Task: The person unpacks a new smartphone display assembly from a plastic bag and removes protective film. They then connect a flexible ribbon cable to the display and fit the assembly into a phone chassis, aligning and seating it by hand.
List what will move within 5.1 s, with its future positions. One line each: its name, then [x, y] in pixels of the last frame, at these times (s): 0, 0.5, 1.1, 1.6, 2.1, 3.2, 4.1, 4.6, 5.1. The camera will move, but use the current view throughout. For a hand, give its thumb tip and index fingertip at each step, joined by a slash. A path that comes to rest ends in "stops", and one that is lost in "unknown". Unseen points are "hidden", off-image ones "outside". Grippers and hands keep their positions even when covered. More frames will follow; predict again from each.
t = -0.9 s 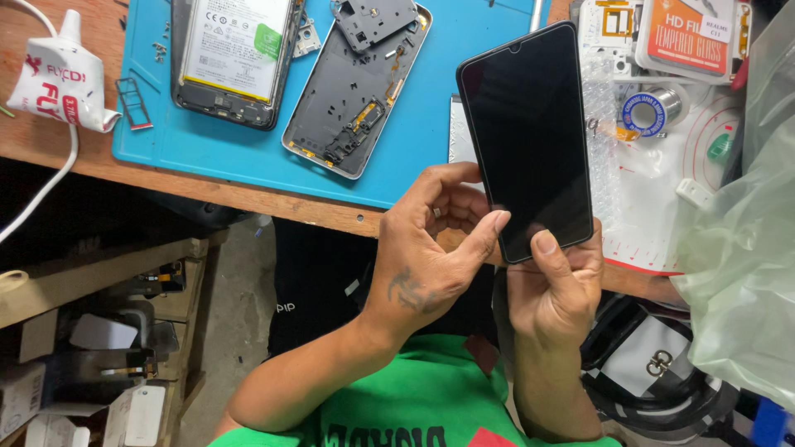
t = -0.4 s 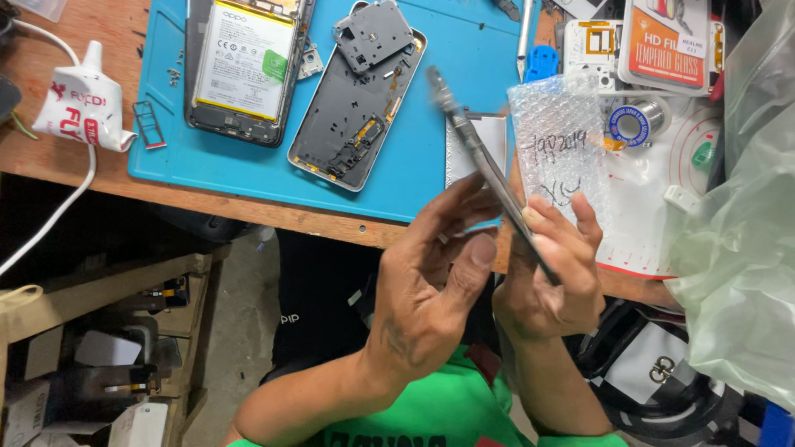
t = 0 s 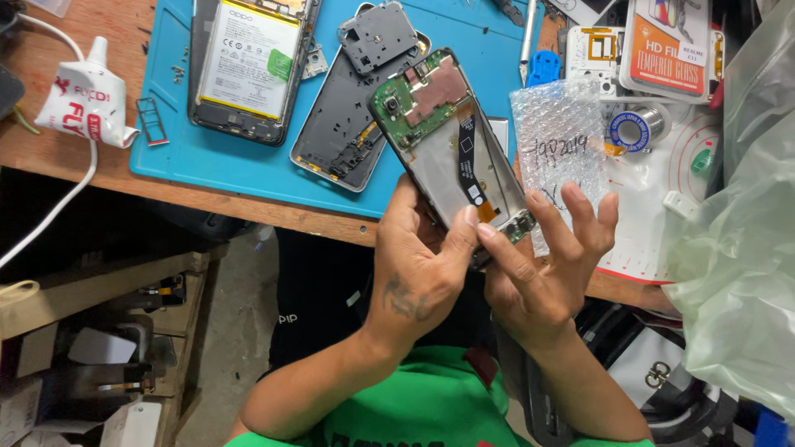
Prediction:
smartphone chassis with black display and exposed circuit board: [452, 155] [467, 162] [483, 176] [493, 193] [484, 197] [449, 179] [450, 177] [452, 177] [471, 173]
left hand: [476, 210]/[460, 165] [462, 215]/[459, 157] [459, 220]/[464, 168] [463, 247]/[469, 203] [461, 247]/[476, 192] [438, 229]/[436, 167] [438, 228]/[437, 168] [442, 231]/[440, 170] [469, 273]/[426, 169]
right hand: [497, 237]/[483, 231] [539, 242]/[518, 222] [523, 240]/[516, 216] [541, 184]/[553, 161] [531, 185]/[541, 156] [493, 271]/[493, 250] [493, 270]/[495, 255] [488, 267]/[488, 249] [493, 264]/[496, 245]

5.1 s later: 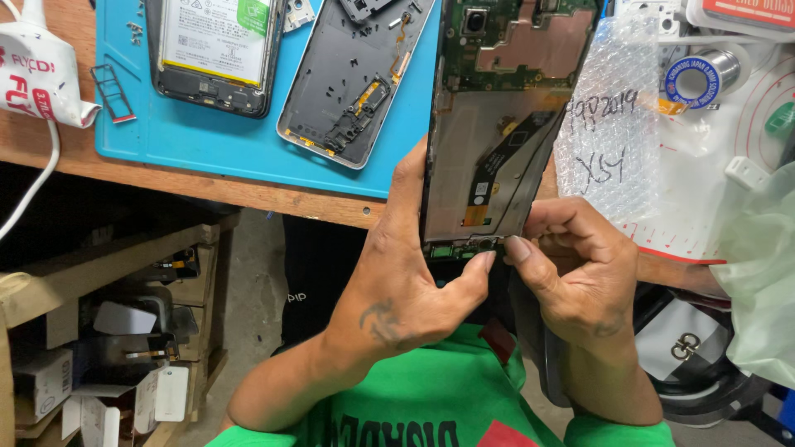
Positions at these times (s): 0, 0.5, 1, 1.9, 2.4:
left hand: [490, 258]/[442, 131] [503, 249]/[450, 127] [503, 245]/[437, 132] [496, 247]/[448, 139] [497, 249]/[448, 155]
right hand: [517, 242]/[522, 220] [544, 244]/[527, 224] [520, 250]/[526, 225] [517, 245]/[526, 229] [513, 246]/[522, 229]

